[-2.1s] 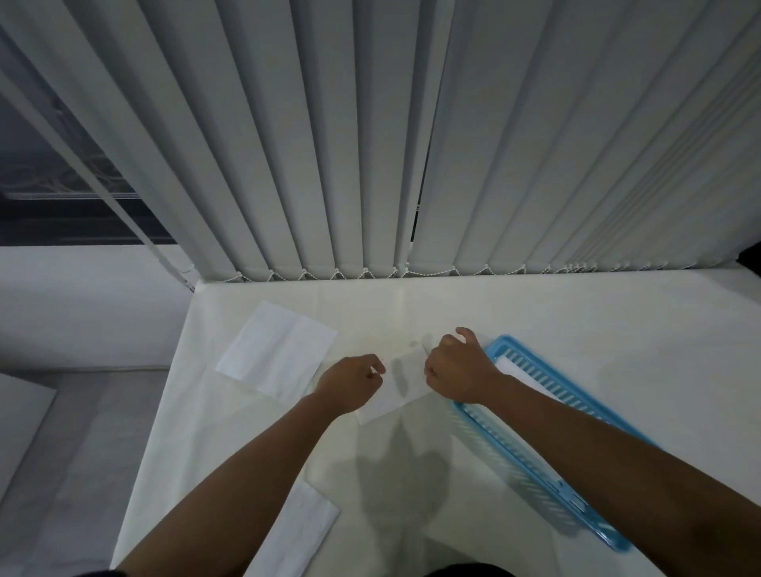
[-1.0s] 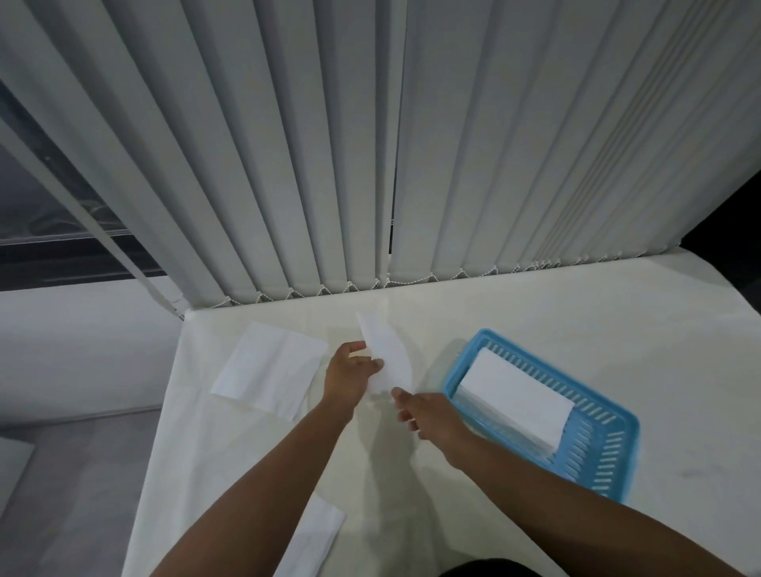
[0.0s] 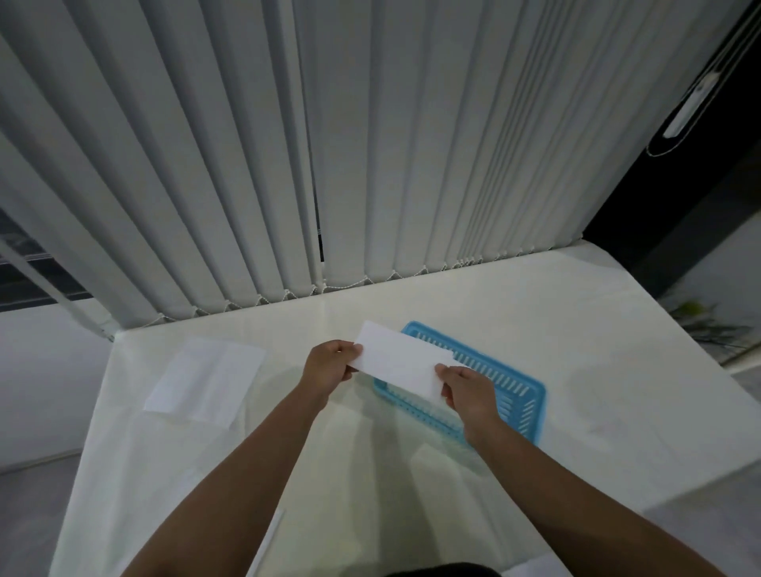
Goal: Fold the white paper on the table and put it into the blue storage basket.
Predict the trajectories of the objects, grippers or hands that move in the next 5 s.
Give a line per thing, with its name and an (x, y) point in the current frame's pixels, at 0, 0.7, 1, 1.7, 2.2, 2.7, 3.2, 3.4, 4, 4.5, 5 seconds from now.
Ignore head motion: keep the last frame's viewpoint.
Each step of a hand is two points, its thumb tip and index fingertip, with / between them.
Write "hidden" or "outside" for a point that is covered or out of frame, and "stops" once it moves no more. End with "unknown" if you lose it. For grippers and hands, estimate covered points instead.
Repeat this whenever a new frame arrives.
white paper napkin: (402, 359) (444, 365) (440, 371) (438, 375) stops
white paper napkin: (223, 503) (223, 503) (223, 503) (223, 503) (223, 503) (223, 503) (223, 503) (223, 503) (223, 503) outside outside
left hand: (359, 348)/(359, 353) (402, 343)/(401, 348) (398, 350)/(394, 354) (393, 350)/(391, 362) (397, 352)/(395, 366) (395, 354)/(394, 355) (361, 366)/(362, 361) (318, 397)/(318, 390) outside/(106, 572) outside/(103, 571) outside
right hand: (439, 367)/(445, 388) (487, 376)/(488, 391) (482, 380)/(483, 391) (485, 387)/(486, 400) (482, 396)/(483, 407) (485, 397)/(482, 397) (461, 384)/(458, 377) (404, 394)/(399, 390) (218, 483)/(210, 468) (185, 479)/(183, 477) (189, 486)/(186, 499)

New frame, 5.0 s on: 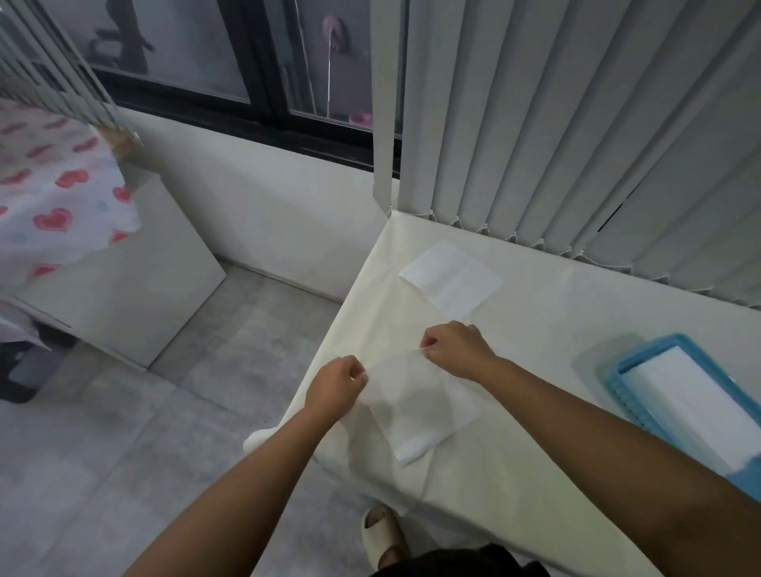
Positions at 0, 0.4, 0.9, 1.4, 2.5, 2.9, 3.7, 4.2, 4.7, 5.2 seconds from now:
white paper napkin: (416, 402) (428, 413) (422, 424) (422, 423) (496, 385) (583, 358) outside outside (760, 399) (758, 401)
left hand: (364, 373)/(360, 376) (399, 432)/(397, 431) (395, 403)/(392, 392) (380, 394)/(389, 391) (482, 356)/(476, 362) (542, 343)/(541, 349) (682, 347)/(671, 349) (672, 349)/(659, 352) (657, 358)/(642, 359) (653, 358)/(644, 355)
right hand: (434, 346)/(425, 354) (464, 400)/(452, 400) (450, 406)/(445, 380) (443, 417)/(447, 376) (500, 394)/(479, 420) (572, 387)/(575, 391) outside outside outside (756, 445)/(760, 453)

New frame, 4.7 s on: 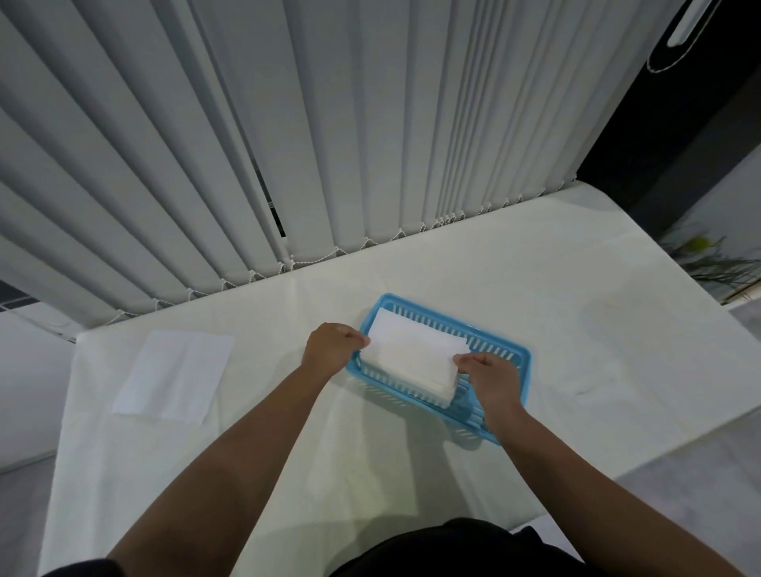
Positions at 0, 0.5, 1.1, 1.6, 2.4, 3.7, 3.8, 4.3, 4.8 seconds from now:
left hand: (366, 337)/(363, 342) (365, 339)/(363, 337) (376, 339)/(372, 326) (375, 351)/(373, 331) (377, 346)/(367, 333) (370, 356)/(373, 317) (364, 356)/(364, 314) (245, 399)/(242, 376) (127, 410)/(125, 396)
right hand: (456, 356)/(459, 364) (456, 360)/(462, 364) (451, 372)/(471, 354) (438, 376)/(444, 362) (437, 384)/(447, 363) (424, 373)/(445, 333) (419, 369)/(437, 328) (331, 382)/(330, 351) (209, 355)/(210, 337)

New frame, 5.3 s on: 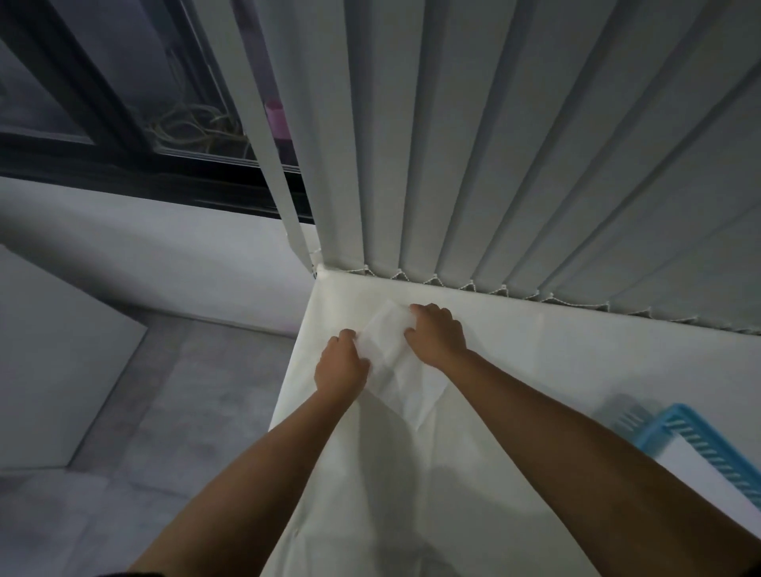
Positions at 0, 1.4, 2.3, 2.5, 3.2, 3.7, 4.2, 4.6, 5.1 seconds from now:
white paper napkin: (402, 363) (431, 374) (471, 392) (507, 396) (732, 493) outside (724, 511) (714, 516) (721, 518)
left hand: (364, 360)/(353, 338) (408, 365)/(401, 358) (448, 380)/(449, 386) (464, 361)/(464, 366) (675, 453)/(671, 457) (721, 463)/(708, 461) (671, 458)/(651, 452) (662, 464)/(647, 452) (679, 471)/(672, 465)
right hand: (411, 328)/(414, 310) (482, 408)/(469, 386) (484, 433)/(481, 446) (521, 449)/(525, 470) outside outside outside outside outside

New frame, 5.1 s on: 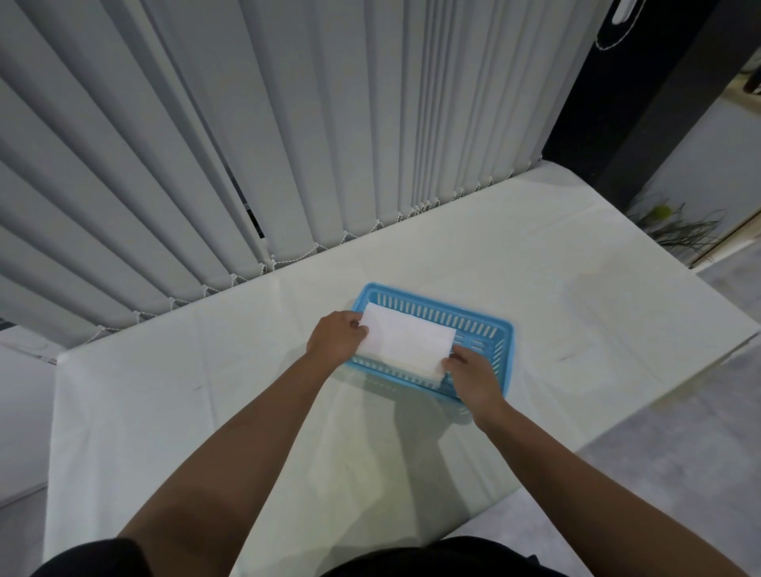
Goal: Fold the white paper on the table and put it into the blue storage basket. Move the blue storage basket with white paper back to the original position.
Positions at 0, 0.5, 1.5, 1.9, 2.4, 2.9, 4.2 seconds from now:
white paper napkin: (404, 339) (405, 340) (403, 341) (400, 343) (406, 336) (462, 265) (508, 210)
blue plastic storage basket: (427, 346) (427, 346) (427, 346) (424, 348) (426, 339) (482, 262) (523, 203)
left hand: (363, 327)/(366, 326) (351, 329)/(360, 323) (351, 312)/(344, 306) (346, 343)/(359, 343) (350, 343)/(356, 333) (419, 281)/(417, 269) (486, 237)/(478, 227)
right hand: (450, 365)/(437, 362) (439, 365)/(433, 351) (471, 362)/(495, 335) (476, 378)/(499, 363) (482, 362)/(504, 346) (540, 268)/(542, 258) (567, 189)/(565, 182)

